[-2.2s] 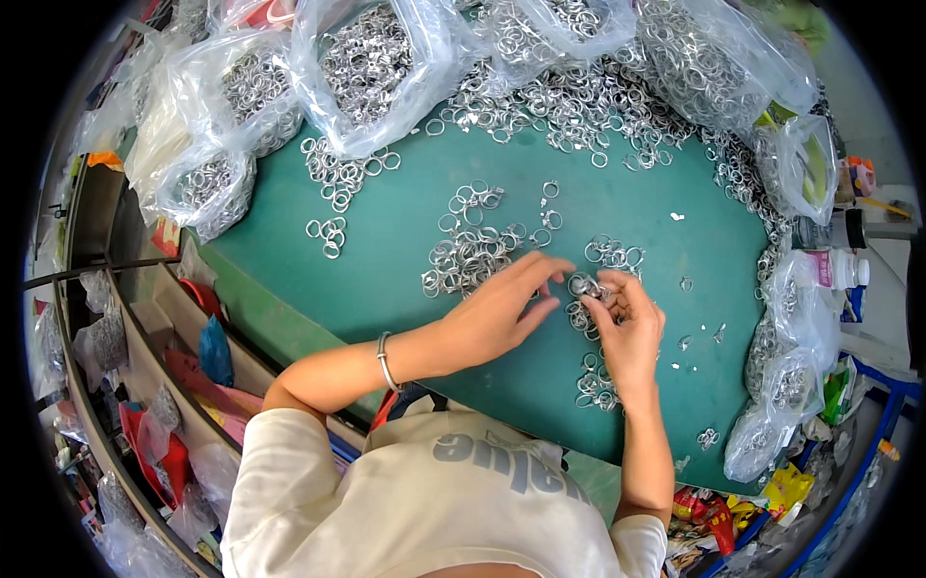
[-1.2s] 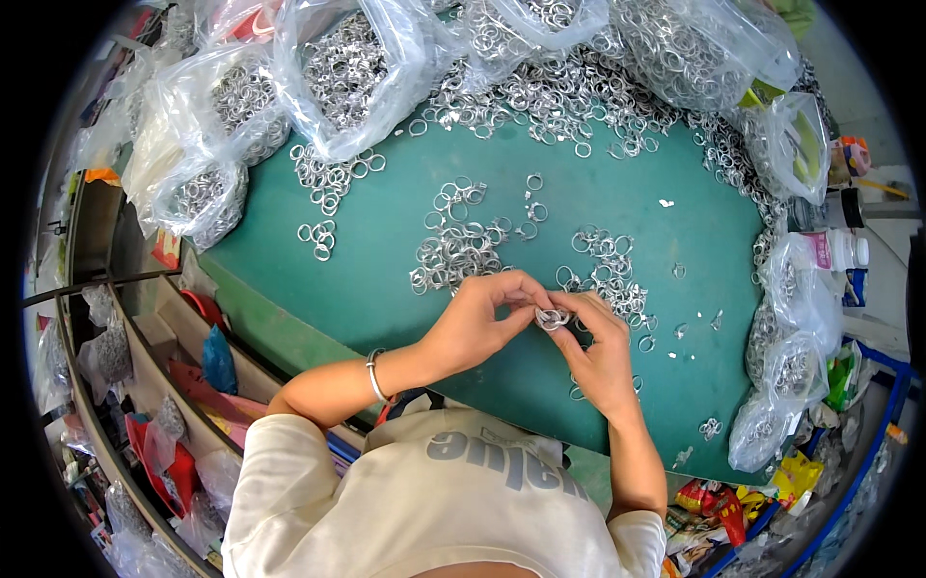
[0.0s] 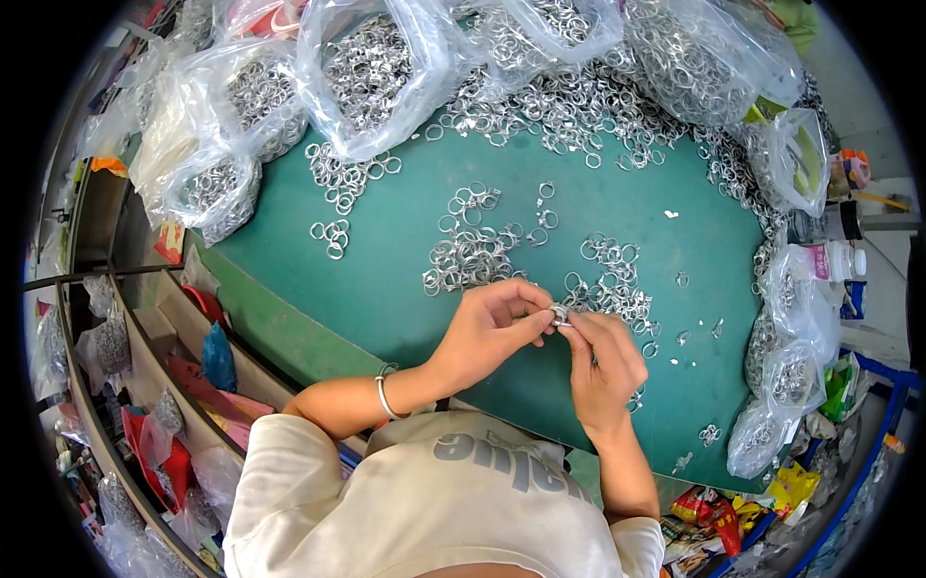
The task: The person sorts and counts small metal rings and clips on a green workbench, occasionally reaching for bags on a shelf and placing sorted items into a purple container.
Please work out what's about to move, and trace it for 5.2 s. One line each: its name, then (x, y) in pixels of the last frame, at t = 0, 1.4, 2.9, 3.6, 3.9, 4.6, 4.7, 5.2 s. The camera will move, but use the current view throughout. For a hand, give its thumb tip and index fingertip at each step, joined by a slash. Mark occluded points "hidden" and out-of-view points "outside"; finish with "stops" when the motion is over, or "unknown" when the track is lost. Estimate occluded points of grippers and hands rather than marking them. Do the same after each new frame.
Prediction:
small tangle of silver rings: (558, 315) (558, 322) (583, 330) (565, 316) (567, 314) (573, 317) stops
left hand: (547, 318)/(554, 306) (545, 321)/(558, 307) (531, 316)/(547, 288) (545, 316)/(552, 305) (544, 314)/(545, 299) (550, 328)/(561, 307) stops
right hand: (568, 325)/(573, 314) (560, 337)/(566, 313) (590, 324)/(576, 323) (564, 332)/(564, 308) (566, 326)/(568, 310) (578, 328)/(573, 322) (579, 329)/(575, 323) (590, 313)/(569, 327)

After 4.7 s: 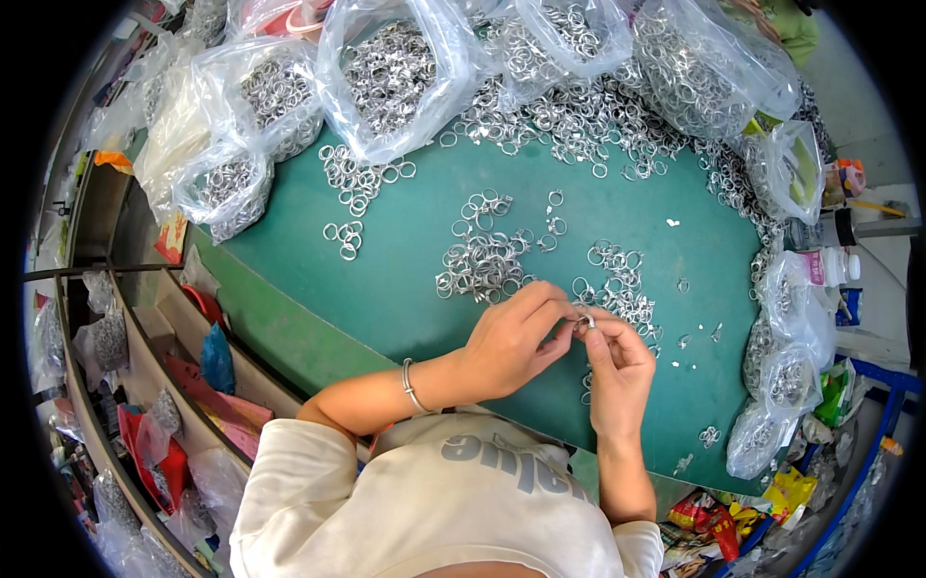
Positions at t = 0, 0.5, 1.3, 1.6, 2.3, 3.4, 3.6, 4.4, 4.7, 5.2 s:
small tangle of silver rings: (583, 321) (581, 322) (571, 356) (550, 336) (393, 306) (527, 320) (528, 327) (686, 370) (703, 352) (806, 380)
single silver ring: hidden hidden hidden (530, 313) (366, 268) hidden hidden (376, 290) stops
single silver ring: hidden hidden hidden hidden hidden (410, 290) (388, 285) (654, 354) hidden hidden
left hand: (562, 329)/(574, 309) (564, 322)/(577, 309) (556, 345)/(574, 349) (522, 304)/(541, 304) (361, 261)/(364, 258) (384, 264)/(422, 248) (387, 280)/(402, 248) (636, 377)/(664, 343) (641, 349)/(671, 347) (641, 339)/(660, 337)
right hand: (587, 330)/(584, 324) (598, 315)/(578, 328) (573, 336)/(570, 349) (554, 329)/(556, 340) (402, 313)/(403, 307) (530, 317)/(520, 313) (534, 322)/(525, 318) (682, 374)/(684, 373) (705, 350)/(707, 350) (810, 373)/(814, 365)

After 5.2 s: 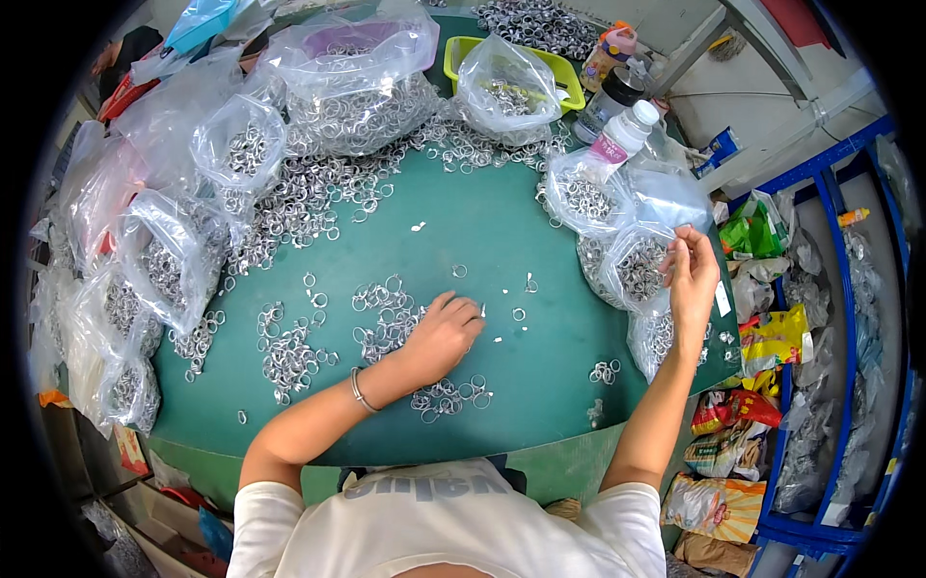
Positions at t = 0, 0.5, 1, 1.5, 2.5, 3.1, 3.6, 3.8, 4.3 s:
small tangle of silver rings: (673, 253) (667, 273) (664, 270) (524, 263) (576, 308) hidden hidden hidden hidden
small silver ring piece: (518, 314) (518, 314) (518, 314) (518, 314) (485, 309) (477, 321) (279, 4) hidden hidden
left hand: (468, 337)/(483, 324) (507, 292)/(526, 279) (498, 303)/(516, 289) (475, 306)/(487, 286) (481, 319)/(482, 307) (466, 319)/(478, 312) (281, 10)/(279, 8) (294, 4)/(279, 3) (422, 395)/(438, 369)
right hand: (671, 244)/(672, 233) (662, 269)/(663, 262) (666, 264)/(669, 251) (540, 257)/(519, 244) (579, 306)/(576, 299) (614, 282)/(622, 268) (503, 337)/(502, 326) (497, 333)/(495, 322) (498, 374)/(489, 348)

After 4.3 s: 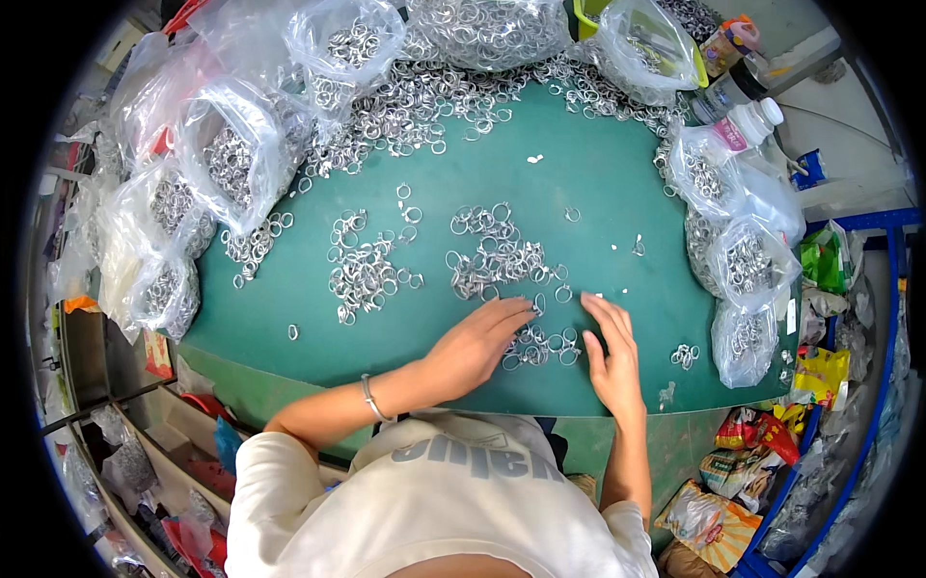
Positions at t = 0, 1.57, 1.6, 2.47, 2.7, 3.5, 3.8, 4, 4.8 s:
left hand: (505, 340)/(530, 315) (508, 120)/(522, 78) (514, 183)/(533, 138) (430, 197)/(433, 173) (426, 182)/(432, 161) (458, 295)/(468, 265) (432, 268)/(443, 244) (465, 304)/(476, 280) (383, 321)/(376, 300)
right hand: (586, 333)/(585, 304) (568, 306)/(574, 277) (561, 303)/(567, 273) (544, 282)/(549, 253) (514, 248)/(515, 221) (524, 226)/(523, 216) (571, 299)/(567, 284) (567, 302)/(564, 282) (552, 347)/(561, 297)

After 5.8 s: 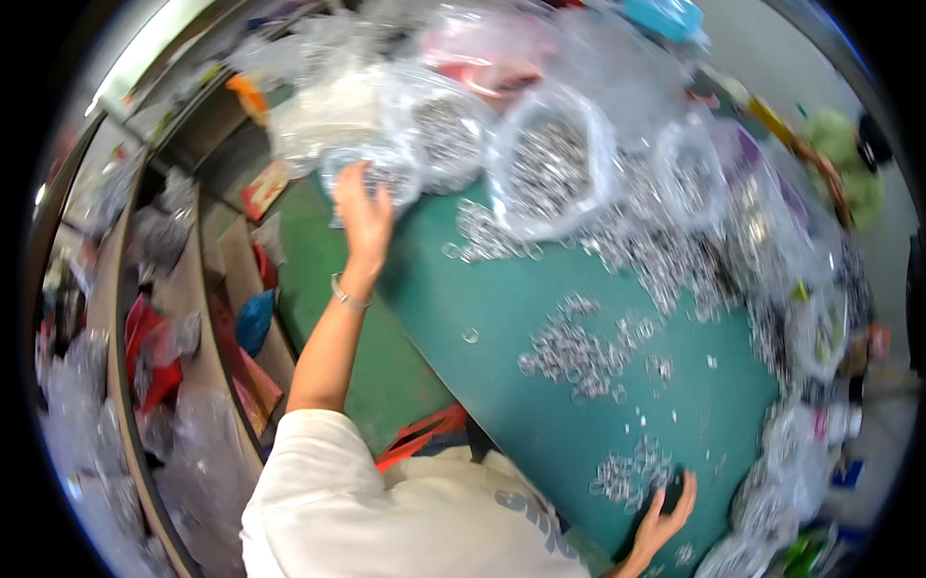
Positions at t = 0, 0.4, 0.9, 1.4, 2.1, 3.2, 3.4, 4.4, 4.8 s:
handful of silver rings: (631, 474) (631, 474) (637, 476) (624, 476) (617, 477) (617, 477) (615, 482) (604, 478) (604, 478)
left hand: (390, 188)/(377, 164) (599, 451)/(636, 435) (634, 448)/(662, 438) (619, 452)/(641, 445) (619, 429)/(638, 423) (520, 510)/(539, 515) (516, 500)/(527, 505) (566, 477)/(562, 514) (566, 475)/(562, 513)
right hand: (664, 490)/(688, 476) (668, 500)/(682, 481) (656, 483)/(667, 463) (635, 488)/(650, 469) (641, 498)/(653, 478) (663, 509)/(664, 487) (650, 506)/(651, 485) (625, 505)/(635, 501) (632, 489)/(659, 470)

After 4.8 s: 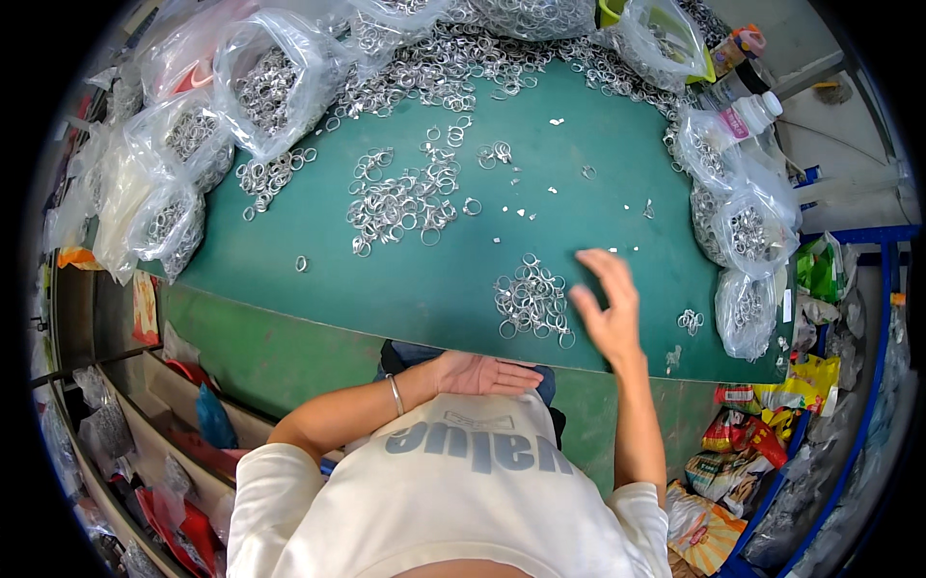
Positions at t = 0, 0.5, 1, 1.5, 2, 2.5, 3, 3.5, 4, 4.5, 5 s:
handful of silver rings: (532, 301) (513, 305) (493, 366) (478, 383) (476, 379) (478, 316) outside outside hidden hidden hidden
left hand: (503, 326)/(535, 364) (501, 320)/(541, 370) (484, 325)/(514, 342) (506, 355)/(516, 368) (487, 343)/(487, 368) (471, 269)/(479, 288) outside outside (418, 251)/(423, 209) (445, 262)/(459, 232) (454, 282)/(474, 254)
right hand: (570, 292)/(581, 255) (502, 343)/(494, 277) (490, 386)/(477, 367) (494, 396)/(484, 383) (531, 354)/(500, 336) (524, 320)/(472, 326) outside outside (457, 245)/(446, 207) (563, 209)/(561, 196) (518, 237)/(521, 214)

